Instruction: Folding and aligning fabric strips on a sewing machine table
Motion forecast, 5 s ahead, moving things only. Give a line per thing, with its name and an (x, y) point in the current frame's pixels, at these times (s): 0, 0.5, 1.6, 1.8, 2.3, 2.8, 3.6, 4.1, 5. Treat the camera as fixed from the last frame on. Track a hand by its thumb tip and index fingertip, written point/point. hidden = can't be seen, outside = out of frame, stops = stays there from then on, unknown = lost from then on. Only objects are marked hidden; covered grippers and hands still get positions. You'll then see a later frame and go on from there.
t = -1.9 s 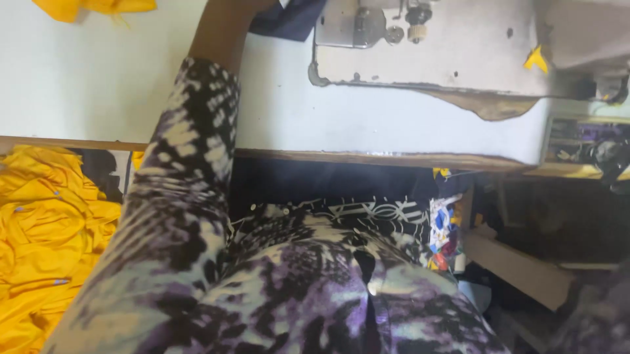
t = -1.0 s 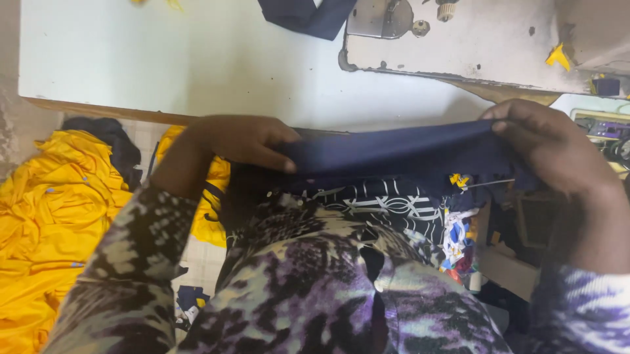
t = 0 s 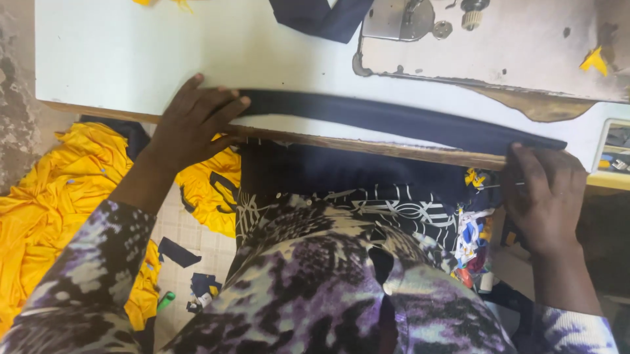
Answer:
navy fabric strip: (389, 118) (379, 133) (352, 77) (380, 83) (344, 93) (404, 87) (379, 104) (372, 92) (380, 107)
left hand: (242, 135)/(246, 100) (225, 125)/(235, 118) (162, 1)/(162, 16) (339, 4)/(340, 12) (444, 92)/(439, 67) (422, 49)/(399, 62) (408, 30)/(395, 32) (399, 3)/(386, 8) (404, 24)/(399, 15)
right hand: (511, 166)/(515, 149) (528, 154)/(523, 147) (511, 84)/(509, 101) (483, 75)/(481, 74) (462, 35)/(465, 34) (458, 36)/(468, 32) (418, 85)/(431, 60) (415, 80)/(423, 48) (408, 104)/(413, 59)

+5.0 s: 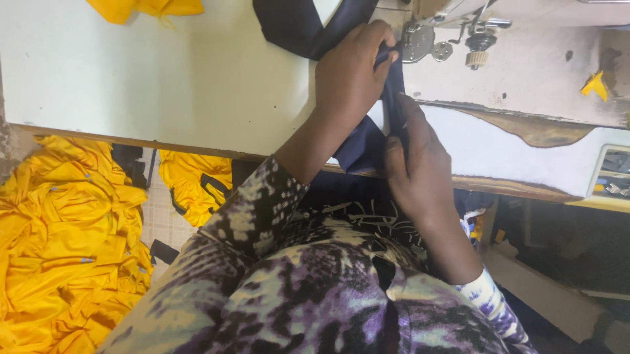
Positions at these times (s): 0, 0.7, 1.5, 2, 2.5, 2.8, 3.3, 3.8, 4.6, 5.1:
navy fabric strip: (369, 143) (367, 136) (374, 132) (373, 127) (367, 131) (324, 93) (324, 89) (390, 42) (387, 19) (351, 97)
left hand: (394, 56)/(389, 48) (394, 67)/(403, 56) (388, 81)/(391, 4) (389, 90)/(396, 13) (373, 36)/(393, 8) (399, 90)/(395, 53) (371, 73)/(391, 63) (398, 59)/(391, 39) (396, 36)/(398, 1) (384, 36)/(397, 32)
right hand: (398, 143)/(402, 98) (386, 140)/(403, 104) (406, 88)/(398, 83) (421, 87)/(430, 87) (406, 56)/(418, 67) (404, 54)/(413, 70) (409, 81)/(403, 69) (407, 87)/(400, 62) (415, 94)/(411, 51) (449, 103)/(452, 90)

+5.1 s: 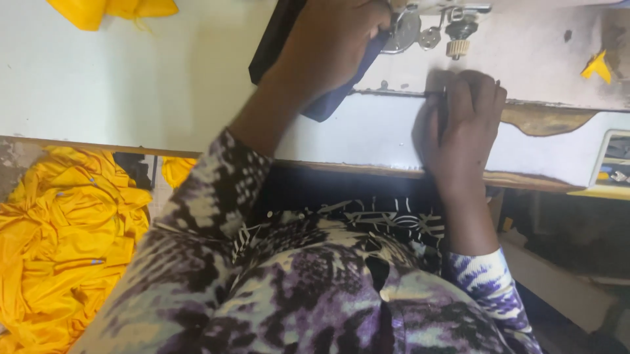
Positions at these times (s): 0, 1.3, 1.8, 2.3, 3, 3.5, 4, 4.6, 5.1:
navy fabric strip: (335, 96) (363, 95) (359, 95) (274, 78) stops
navy fabric strip: hidden hidden hidden hidden (425, 223) (380, 211) (354, 113) (344, 167) (350, 126)
left hand: (371, 28)/(384, 23) (396, 43)/(383, 23) (388, 33)/(384, 15) (320, 63)/(309, 69) (407, 246)/(428, 215) (272, 234)/(276, 222) (175, 97)/(192, 104) (207, 175)/(207, 155) (179, 134)/(178, 134)

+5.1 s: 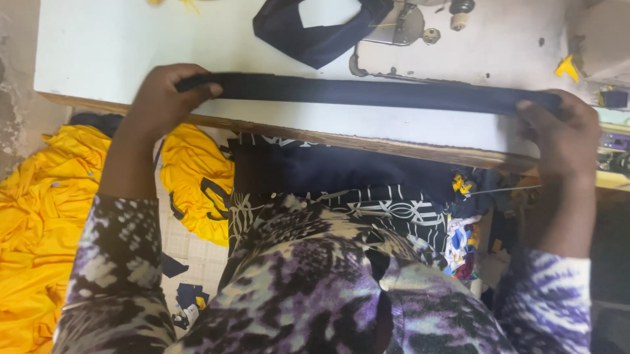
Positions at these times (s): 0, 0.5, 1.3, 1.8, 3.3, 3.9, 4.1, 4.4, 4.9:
navy fabric strip: (369, 92) (342, 55) (330, 95) (321, 91) (375, 126) (374, 119) (374, 115) (391, 97) (387, 100)
left hand: (220, 87)/(219, 89) outside (453, 110)/(430, 71) (432, 100)/(422, 71) (392, 47)/(400, 37) (386, 43)/(393, 21) (388, 32)/(395, 12) (383, 41)/outside (407, 67)/(414, 39)
right hand: (518, 105)/(524, 103) (512, 94)/(516, 106) (492, 57)/(441, 92) (482, 95)/(426, 71) (424, 89)/(435, 68) (412, 92)/(409, 64) (413, 93)/(410, 63) (423, 51)/(416, 53) (415, 60)/(423, 61)

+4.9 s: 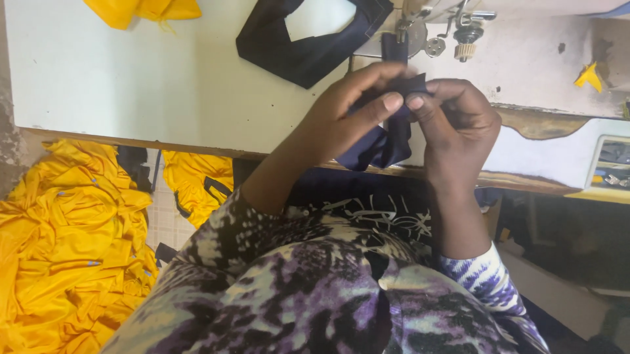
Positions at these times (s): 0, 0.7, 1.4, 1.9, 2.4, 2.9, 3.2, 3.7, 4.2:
navy fabric strip: (382, 143) (381, 144) (373, 131) (379, 126) (335, 104) (384, 47) (381, 47) (379, 26) (382, 25)
left hand: (403, 113)/(411, 77) (401, 104)/(403, 94) (376, 57)/(383, 40) (399, 82)/(394, 48) (380, 74)/(390, 65) (393, 60)/(386, 36) (392, 58)/(386, 39) (393, 44)/(397, 3) (389, 32)/(383, 15)
right hand: (413, 95)/(422, 96) (429, 101)/(437, 86) (413, 59)/(421, 72) (408, 45)/(420, 54) (409, 57)/(417, 62) (410, 55)/(424, 60) (411, 54)/(417, 56) (411, 79)/(406, 47) (476, 105)/(464, 83)

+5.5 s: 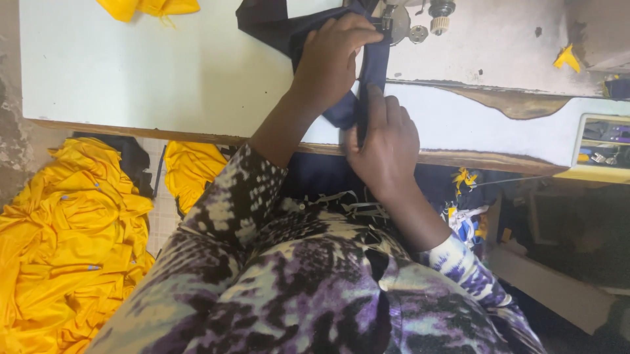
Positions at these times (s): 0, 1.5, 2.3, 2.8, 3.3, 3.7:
navy fabric strip: (364, 84) (363, 71) (314, 64) (279, 59) stops
left hand: (347, 52)/(381, 37) (379, 22)/outside unknown

